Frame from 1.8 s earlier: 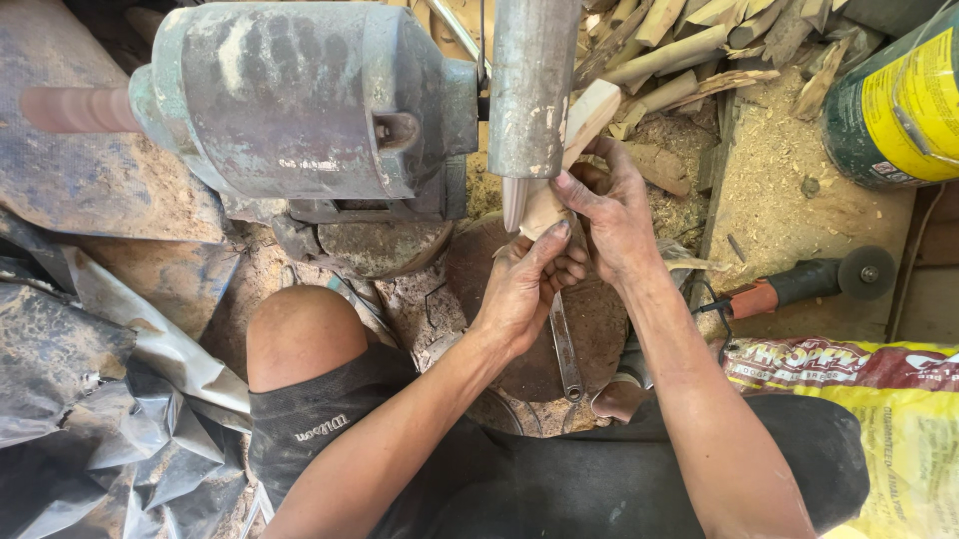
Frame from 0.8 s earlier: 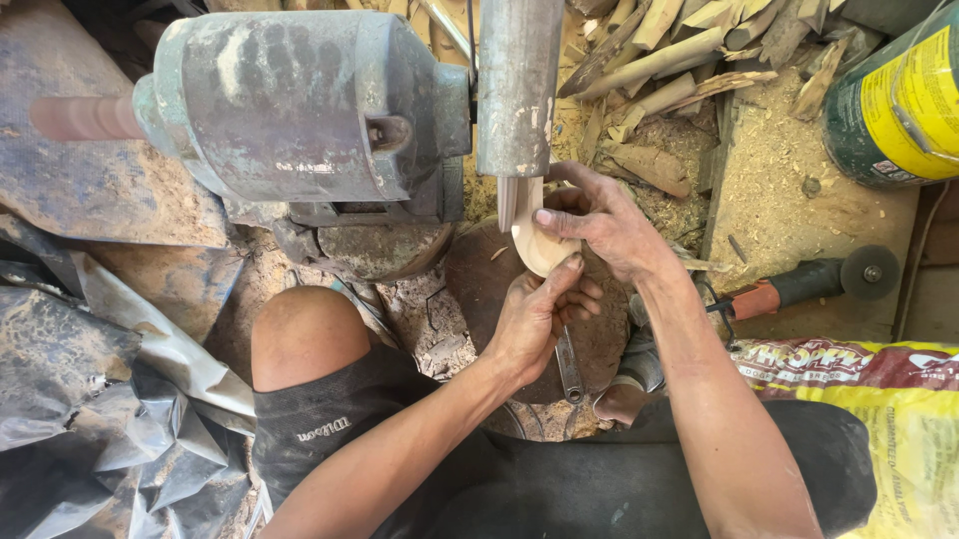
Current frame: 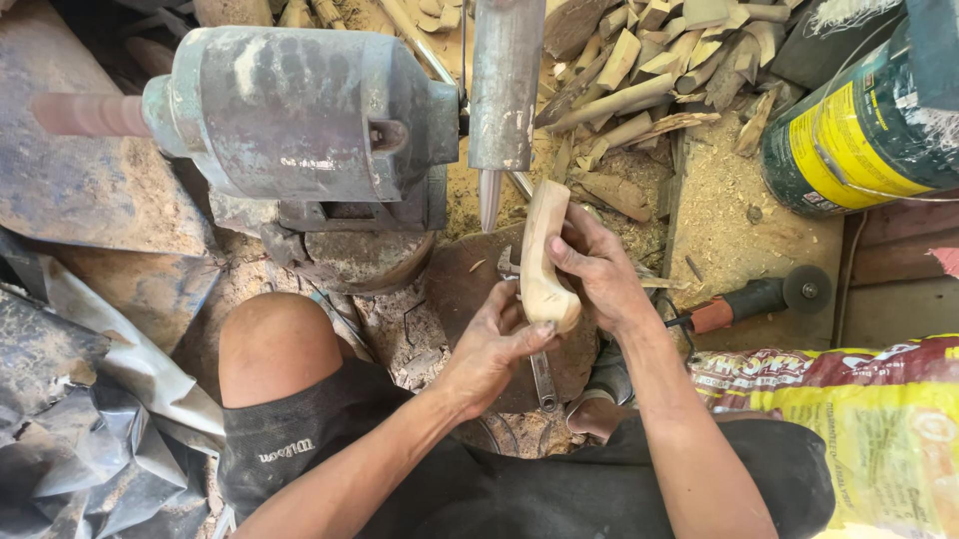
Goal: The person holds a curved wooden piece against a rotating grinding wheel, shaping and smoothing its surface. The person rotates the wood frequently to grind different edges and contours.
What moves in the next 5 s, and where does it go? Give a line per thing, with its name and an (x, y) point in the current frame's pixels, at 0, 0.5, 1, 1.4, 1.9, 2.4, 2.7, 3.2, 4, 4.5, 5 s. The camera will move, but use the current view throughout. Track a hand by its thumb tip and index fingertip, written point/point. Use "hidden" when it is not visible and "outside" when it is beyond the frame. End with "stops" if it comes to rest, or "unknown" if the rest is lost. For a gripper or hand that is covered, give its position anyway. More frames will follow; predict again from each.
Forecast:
curved wooden handle piece: (541, 258) (512, 248) (514, 234) (518, 223) (515, 232) (507, 245) (516, 266) (544, 273) (560, 262) (515, 252) (516, 243)
left hand: (549, 328)/(534, 280) (523, 301)/(527, 274) (524, 270)/(522, 241) (522, 253)/(515, 235) (517, 258)/(520, 244) (502, 278)/(520, 277) (523, 320)/(524, 303) (543, 339)/(534, 308) (546, 331)/(524, 284) (514, 304)/(523, 284) (527, 276)/(523, 251)
right hand: (550, 243)/(544, 203) (516, 231)/(510, 200) (521, 194)/(511, 184) (522, 186)/(514, 170) (518, 198)/(509, 175) (511, 225)/(509, 196) (522, 259)/(526, 217) (571, 264)/(553, 228) (583, 252)/(582, 200) (526, 227)/(523, 183) (535, 194)/(528, 173)

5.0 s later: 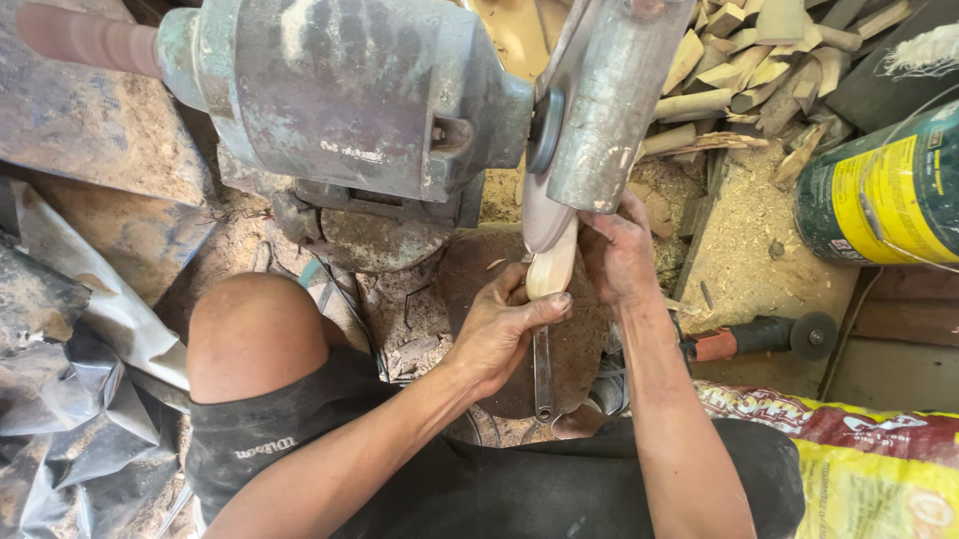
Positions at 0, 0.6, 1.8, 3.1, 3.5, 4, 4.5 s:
curved wooden handle piece: (553, 260) (560, 248) (580, 267) (561, 275) (565, 263) (569, 260) (578, 278)
left hand: (564, 303)/(556, 269) (570, 268)/(564, 244) (595, 346)/(577, 295) (585, 343)/(579, 299) (585, 305)/(580, 271) (587, 275)/(585, 259) (597, 355)/(584, 316)
right hand: (582, 211)/(577, 186) (597, 163)/(586, 147) (610, 225)/(598, 193) (579, 206)/(558, 210) (592, 191)/(581, 188) (588, 195)/(575, 199) (599, 230)/(586, 205)

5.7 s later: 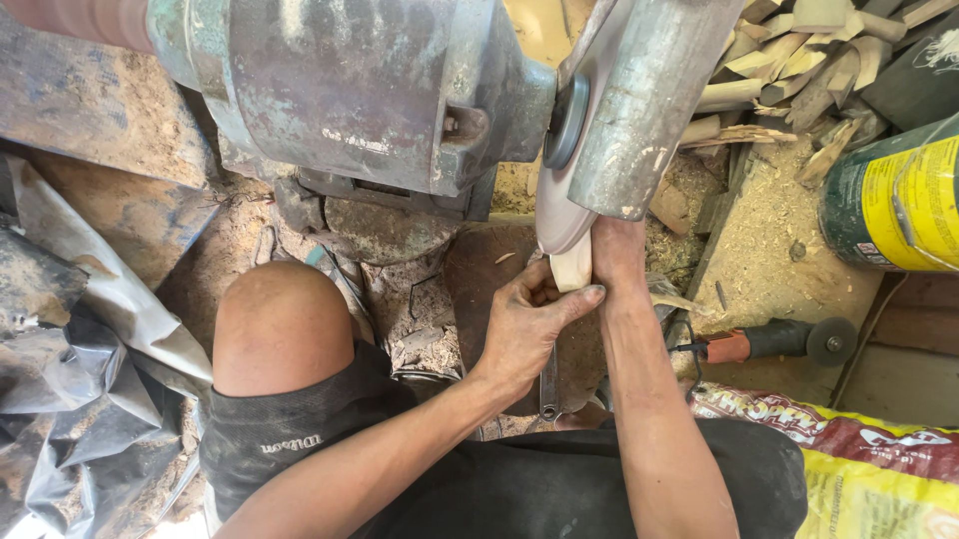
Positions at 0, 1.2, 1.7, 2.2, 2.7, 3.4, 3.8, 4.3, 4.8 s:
curved wooden handle piece: (571, 265) (571, 268) (572, 261) (577, 255) (585, 269) (570, 273) (576, 259) (576, 253) (591, 239)
left hand: (594, 295)/(586, 268) (595, 320)/(584, 295) (591, 287)/(585, 262) (592, 275)/(583, 267) (600, 334)/(584, 312) (595, 310)/(586, 286) (600, 281)/(589, 259) (596, 258)/(592, 247) (609, 297)/(584, 273)
right hand: (601, 184)/(579, 190) (597, 204)/(586, 188) (602, 187)/(579, 190) (606, 192)/(580, 199) (610, 212)/(573, 221) (596, 205)/(569, 220) (607, 192)/(579, 200) (609, 194)/(586, 196) (629, 183)/(600, 176)

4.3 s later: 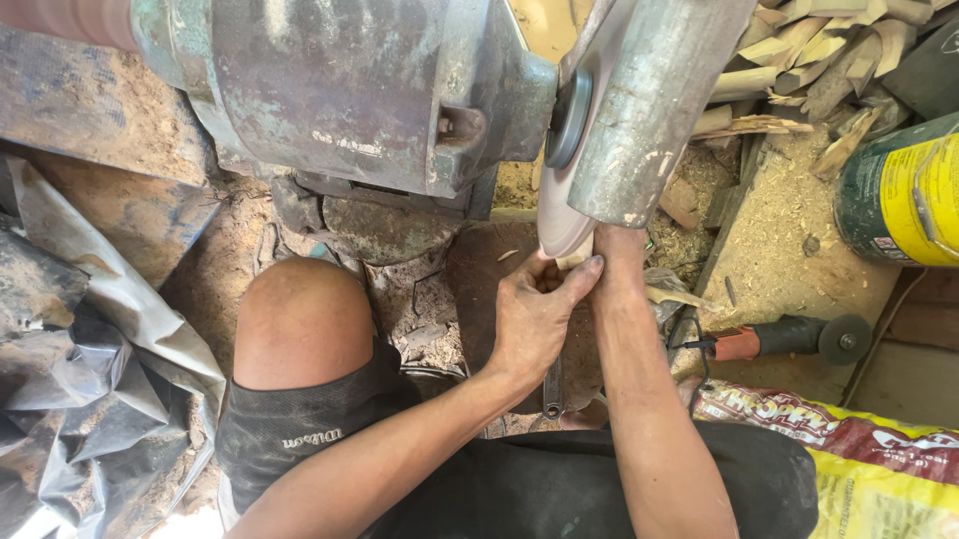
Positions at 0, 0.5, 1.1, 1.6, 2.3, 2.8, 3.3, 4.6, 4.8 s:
curved wooden handle piece: (577, 255) (592, 242) (579, 235) (576, 236) (577, 243) (579, 264) (589, 295) (625, 341) (630, 304)
left hand: (596, 262)/(592, 250) (609, 302)/(585, 277) (589, 253)/(580, 257) (588, 256)/(584, 247) (596, 281)/(594, 266) (601, 320)/(591, 297) (606, 391)/(587, 329) (552, 334)/(557, 328) (565, 353)/(551, 332)
right hand: (611, 193)/(589, 195) (631, 183)/(601, 175) (599, 183)/(581, 187) (595, 162)/(606, 153) (595, 163)/(594, 133) (594, 201)/(596, 151) (615, 254)/(603, 214) (735, 271)/(637, 289) (754, 289)/(673, 300)

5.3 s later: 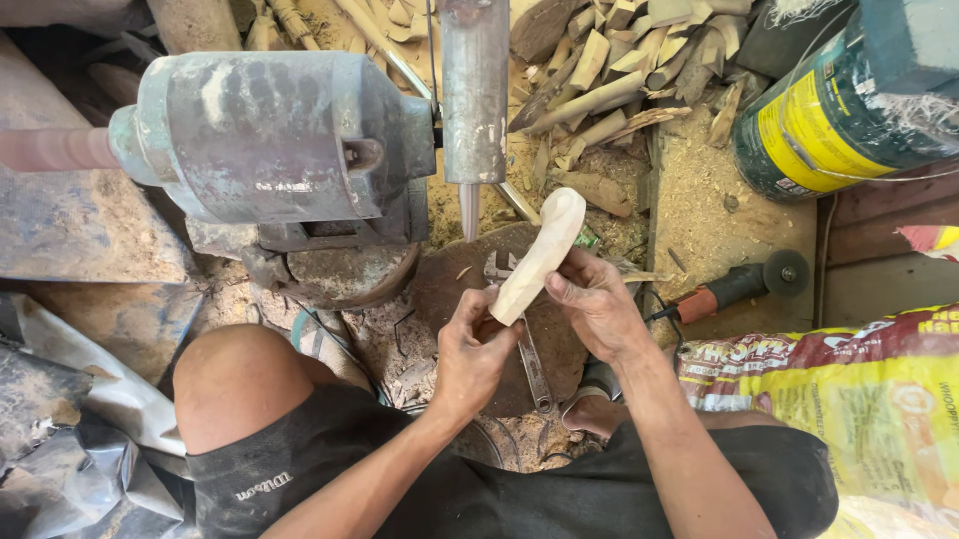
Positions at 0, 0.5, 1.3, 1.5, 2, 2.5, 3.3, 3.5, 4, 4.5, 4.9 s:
curved wooden handle piece: (542, 255) (523, 253) (484, 251) (488, 251) (492, 232) (495, 221) (494, 225) (494, 227) (494, 238) (527, 267) (535, 286)
left hand: (519, 326)/(508, 295) (527, 325)/(524, 302) (504, 305)/(507, 286) (509, 295)/(513, 276) (506, 260)/(510, 245) (504, 241)/(509, 229) (507, 246)/(511, 233) (507, 258)/(514, 244) (493, 276)/(513, 275) (529, 343)/(524, 324) (482, 315)/(468, 283)
right hand: (554, 280)/(541, 252) (534, 278)/(516, 250) (489, 240)/(479, 233) (489, 227)/(479, 220) (501, 198)/(487, 186) (505, 175)/(490, 166) (500, 176)/(491, 179) (496, 187)/(488, 186) (495, 222)/(486, 215) (549, 274)/(530, 245) (589, 284)/(579, 242)

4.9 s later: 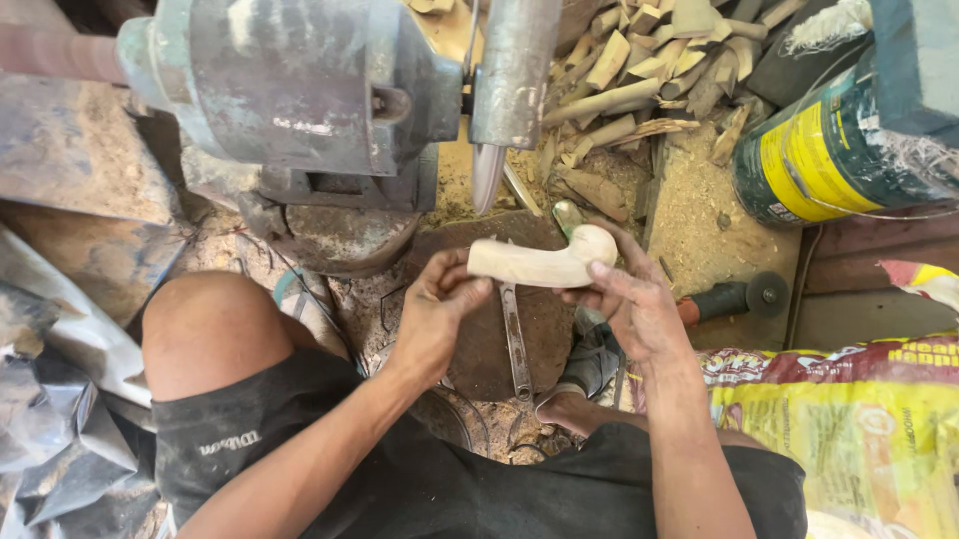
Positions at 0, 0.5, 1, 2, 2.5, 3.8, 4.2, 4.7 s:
curved wooden handle piece: (542, 265) (494, 303) (486, 290) (528, 248) (528, 191) (504, 209) (504, 213) (499, 221)
left hand: (486, 287)/(476, 255) (475, 278)/(488, 262) (470, 273)/(472, 259) (520, 290)/(514, 262) (509, 239)/(511, 223) (490, 229)/(494, 226) (487, 236)/(493, 235) (478, 246)/(489, 248)
right hand: (598, 267)/(590, 228) (522, 354)/(527, 318) (531, 316)/(517, 300) (540, 238)/(540, 207) (535, 200)/(550, 156) (513, 192)/(514, 171) (511, 201)/(512, 183) (505, 213)/(506, 195)

